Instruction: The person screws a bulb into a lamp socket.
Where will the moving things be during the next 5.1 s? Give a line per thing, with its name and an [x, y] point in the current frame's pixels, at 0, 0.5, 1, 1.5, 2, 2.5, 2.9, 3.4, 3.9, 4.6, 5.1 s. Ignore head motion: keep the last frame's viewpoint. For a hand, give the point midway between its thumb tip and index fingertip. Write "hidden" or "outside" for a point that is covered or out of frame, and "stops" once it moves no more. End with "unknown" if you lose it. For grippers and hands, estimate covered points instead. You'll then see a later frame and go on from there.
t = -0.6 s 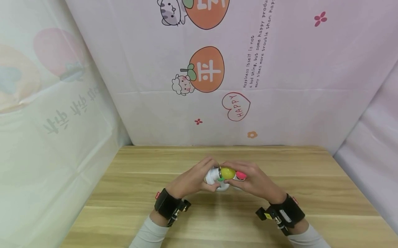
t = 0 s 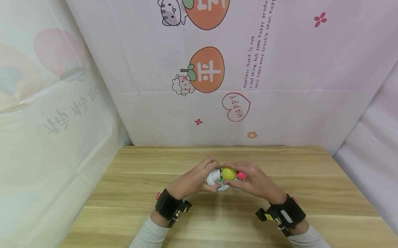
yellow light bulb: [228, 174] [228, 172] [227, 171] [224, 171] [221, 172] [218, 172] [216, 171] [209, 169] [203, 167] [199, 169] [199, 172]
white lamp socket: [213, 177] [212, 176] [212, 174] [212, 176] [212, 177] [210, 176] [208, 176] [209, 179] [203, 177] [201, 179] [201, 181]
left hand: [224, 179] [224, 178] [225, 176] [227, 174] [227, 174] [224, 174] [221, 173] [215, 170] [209, 167] [205, 170] [205, 173]

